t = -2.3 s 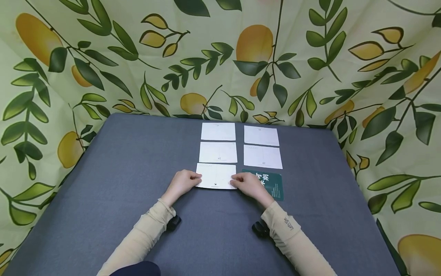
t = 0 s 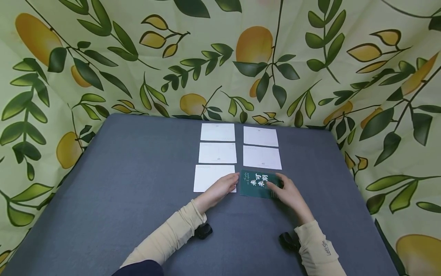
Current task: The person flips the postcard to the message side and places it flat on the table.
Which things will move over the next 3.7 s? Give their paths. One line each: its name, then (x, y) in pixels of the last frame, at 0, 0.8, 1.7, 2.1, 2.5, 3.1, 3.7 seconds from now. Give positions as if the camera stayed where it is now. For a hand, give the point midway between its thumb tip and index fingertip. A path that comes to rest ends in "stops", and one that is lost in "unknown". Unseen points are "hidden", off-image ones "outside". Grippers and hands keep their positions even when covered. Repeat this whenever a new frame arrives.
green postcard with white back: (260, 185) (261, 185) (266, 171) (268, 173) (270, 178) (264, 181) (264, 181)
left hand: (241, 176) (242, 177) (246, 168) (247, 169) (250, 176) (253, 189) (252, 193)
right hand: (276, 179) (283, 181) (294, 170) (297, 173) (295, 179) (285, 184) (283, 187)

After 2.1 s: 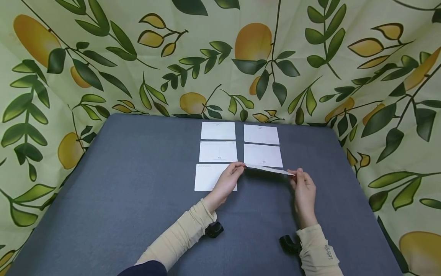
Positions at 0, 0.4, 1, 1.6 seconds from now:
green postcard with white back: (269, 171) (271, 176) (264, 179) (265, 179)
left hand: (247, 167) (250, 175) (253, 188) (253, 192)
right hand: (297, 171) (296, 177) (286, 182) (284, 185)

